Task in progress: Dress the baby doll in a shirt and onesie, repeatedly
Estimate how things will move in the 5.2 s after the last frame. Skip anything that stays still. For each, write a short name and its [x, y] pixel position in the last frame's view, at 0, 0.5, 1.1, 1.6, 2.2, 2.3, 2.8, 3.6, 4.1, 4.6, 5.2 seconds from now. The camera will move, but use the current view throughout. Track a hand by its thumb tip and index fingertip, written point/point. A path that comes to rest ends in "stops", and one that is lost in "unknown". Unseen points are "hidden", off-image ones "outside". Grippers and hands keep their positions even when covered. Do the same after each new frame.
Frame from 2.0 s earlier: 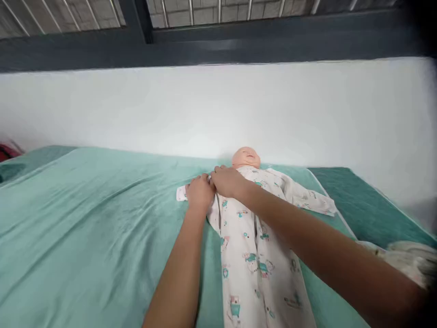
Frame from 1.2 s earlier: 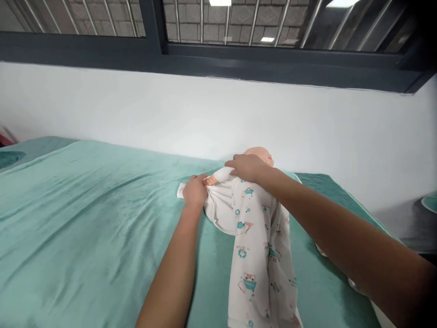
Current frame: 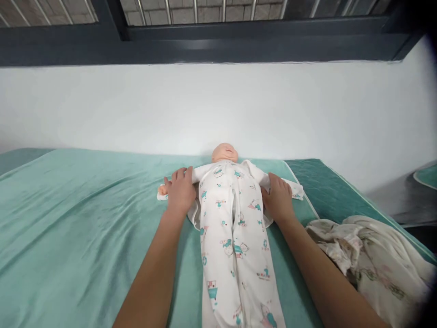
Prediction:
baby doll: [227, 177] [227, 178] [222, 174] [221, 174] [216, 171] [217, 170] [218, 171] [216, 177] [225, 183] stops
white baby shirt with teal print: [258, 178] [266, 183] [269, 188] [269, 195] stops
white baby pants with teal print: [236, 246] [236, 246] [236, 246] [236, 246] [236, 246] [236, 246] [236, 246] [236, 246] [225, 243] [227, 246] [230, 275]
left hand: [189, 183]/[193, 169] [253, 174]/[248, 176] [254, 179]/[263, 175] [255, 183]/[258, 179] [251, 179]/[256, 171] [252, 181]/[256, 174] [263, 181]/[263, 175] [271, 181]/[269, 170] [218, 170]/[218, 167] [231, 179]/[224, 189] [222, 193]/[215, 203]
right hand: [264, 188]/[268, 176] [271, 188]/[266, 174] [267, 184]/[268, 172] [267, 182]/[268, 173] [280, 180]/[274, 171] [279, 179]/[274, 171] [279, 178]/[273, 174] [302, 177]/[305, 158] [237, 185]/[236, 173] [235, 189]/[236, 174] [254, 195]/[254, 211]

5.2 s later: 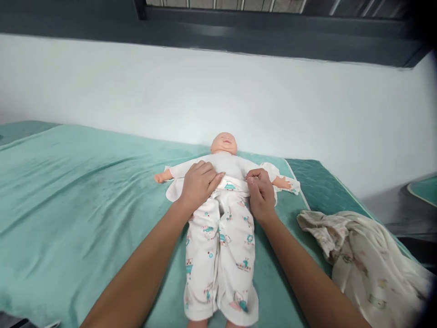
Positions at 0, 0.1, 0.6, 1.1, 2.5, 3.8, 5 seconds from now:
white baby pants with teal print: [221, 244] [220, 246] [219, 259] [224, 232] [227, 229] [229, 252] hidden
left hand: [222, 174]/[214, 184] [214, 179]/[208, 190] [195, 200]/[196, 204] [204, 184]/[204, 187] [215, 199]/[210, 196] [219, 281]/[213, 272] unknown
right hand: [251, 177]/[249, 193] [253, 182]/[252, 197] [253, 200]/[262, 216] [240, 195]/[246, 197] [244, 218]/[248, 216] [242, 303]/[251, 270] unknown

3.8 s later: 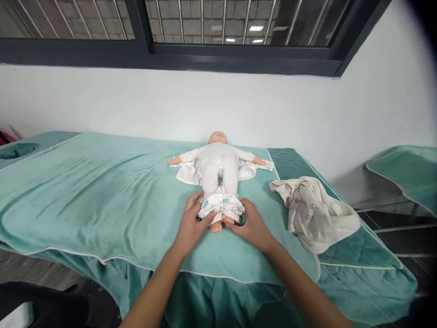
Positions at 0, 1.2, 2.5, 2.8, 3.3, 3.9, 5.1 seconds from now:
baby doll: [218, 160] [218, 160] [218, 163] [214, 160] [150, 153] [147, 155] [147, 155]
white baby shirt with teal print: [246, 170] [246, 170] [246, 170] [246, 170] [246, 170] [223, 173] [168, 198]
white baby pants with teal print: [221, 207] [250, 273] [182, 215] [182, 215] [182, 215] [182, 215] [169, 225]

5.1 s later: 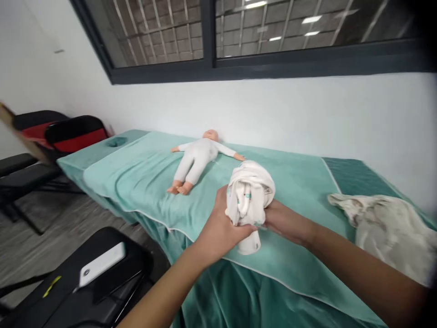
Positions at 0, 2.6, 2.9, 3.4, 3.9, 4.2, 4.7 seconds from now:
white baby shirt with teal print: [256, 181] [172, 238] stops
white baby pants with teal print: [242, 205] [139, 247] stops
cream baby shirt: [393, 235] [428, 242] [425, 238] [338, 231] [323, 226] [309, 200] [295, 233]
cream baby pants: [348, 206] [364, 203] [363, 205] [289, 196] [269, 188] [276, 153] [302, 184]
right hand: [243, 216]/[230, 202] [363, 234]/[379, 222] [384, 234]/[383, 223] [356, 228]/[348, 216] [362, 209]/[355, 206] [365, 204]/[361, 197] [299, 198]/[297, 184]

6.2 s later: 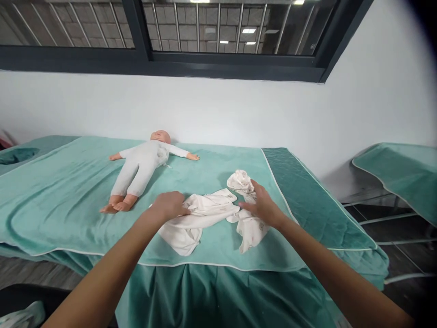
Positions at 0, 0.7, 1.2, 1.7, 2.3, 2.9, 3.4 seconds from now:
cream baby shirt: [195, 219] [199, 213] [219, 208] [230, 178] [220, 192] [220, 192] [220, 187]
cream baby pants: [246, 210] [311, 223] stops
left hand: [189, 209]/[182, 207] [202, 183]/[207, 184] [220, 166]/[223, 161] [200, 162]/[197, 164] [186, 169]/[184, 165] [204, 171]/[199, 164] [208, 168]/[202, 163]
right hand: [243, 203]/[248, 181] [313, 211]/[304, 209] [238, 159]/[229, 159] [262, 164]/[258, 162] [249, 170]/[252, 166] [227, 175]/[234, 165] [224, 169]/[231, 165]

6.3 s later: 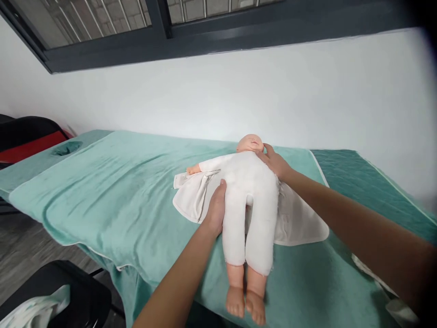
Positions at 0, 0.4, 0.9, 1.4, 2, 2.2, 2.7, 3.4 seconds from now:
cream baby shirt: [287, 214] [287, 214] [215, 205] [216, 202] [214, 202] [214, 202] [214, 204] [214, 199]
left hand: [225, 182]/[236, 187] [216, 180]/[220, 179] [204, 178]/[202, 176] [196, 172]/[197, 172] [191, 173]/[191, 171] [190, 172]/[193, 172] [197, 174]/[202, 175] [198, 177]/[196, 180]
right hand: [256, 151]/[260, 147] [258, 153]/[260, 144] [206, 172]/[207, 165] [202, 173]/[207, 168] [201, 174]/[216, 174] [204, 176]/[218, 176] [201, 176]/[211, 173] [246, 160]/[247, 154]

